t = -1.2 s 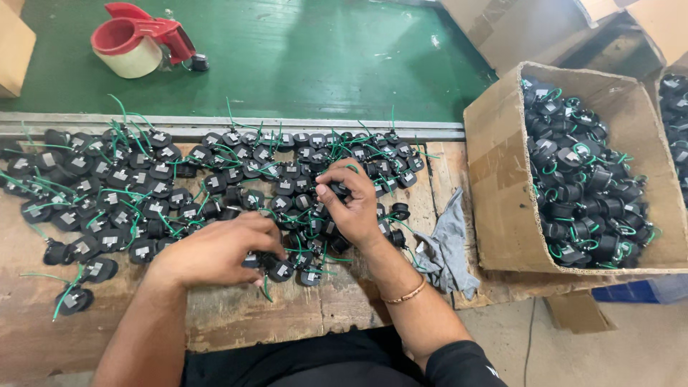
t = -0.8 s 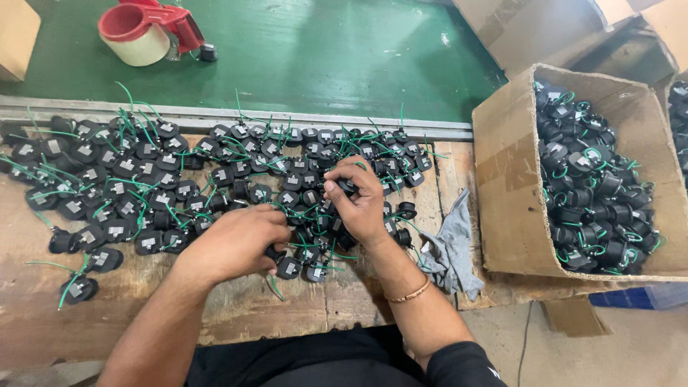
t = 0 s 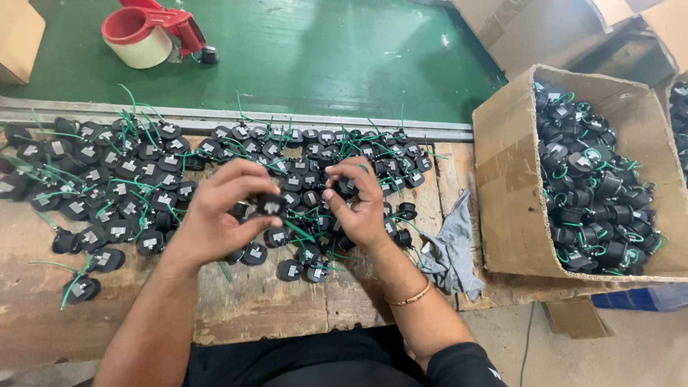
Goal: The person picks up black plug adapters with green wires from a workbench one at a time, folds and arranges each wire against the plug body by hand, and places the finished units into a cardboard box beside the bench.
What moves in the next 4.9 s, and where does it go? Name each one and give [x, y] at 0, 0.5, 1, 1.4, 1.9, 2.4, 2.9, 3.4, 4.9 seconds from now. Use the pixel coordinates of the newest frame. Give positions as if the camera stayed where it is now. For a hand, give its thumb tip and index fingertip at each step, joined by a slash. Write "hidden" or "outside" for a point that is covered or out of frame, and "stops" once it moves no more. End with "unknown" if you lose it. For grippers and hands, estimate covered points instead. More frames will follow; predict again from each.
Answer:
black plug adapter with green wire: [345, 187] [336, 201] [327, 214] [320, 224] [322, 222] stops
black plug adapter with green wire: [270, 204] [306, 209] [305, 224] [300, 223] [301, 220] [305, 221] [303, 223] [303, 222] [300, 214]
left hand: [278, 226]/[269, 193] [316, 221]/[286, 199] [297, 231]/[296, 213] [298, 213]/[289, 206] [299, 208]/[292, 197] [299, 216]/[292, 200] [298, 212]/[291, 207] [293, 207]/[283, 204] [296, 209]/[292, 197]
right hand: [325, 192]/[329, 171] [300, 227]/[306, 194] [303, 244]/[299, 210] [297, 233]/[299, 205] [296, 232]/[299, 204] [300, 238]/[300, 205] [300, 239]/[299, 206] [299, 239]/[299, 207] [296, 226]/[298, 198]

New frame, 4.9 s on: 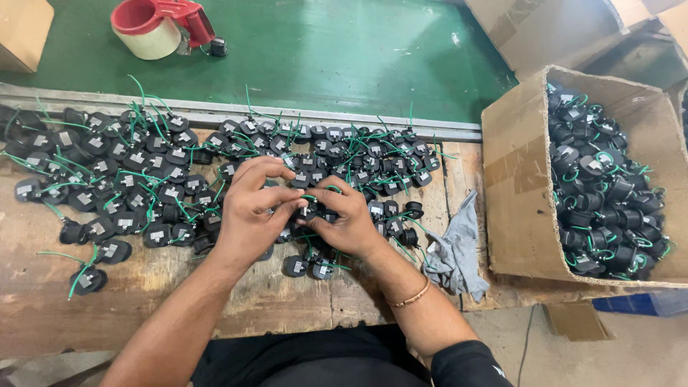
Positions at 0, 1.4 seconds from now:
black plug adapter with green wire: [329, 215] [345, 190]
black plug adapter with green wire: [307, 210] [358, 201]
left hand: [304, 205]/[300, 193] [272, 179]/[278, 173]
right hand: [302, 222]/[305, 194] [324, 196]/[334, 183]

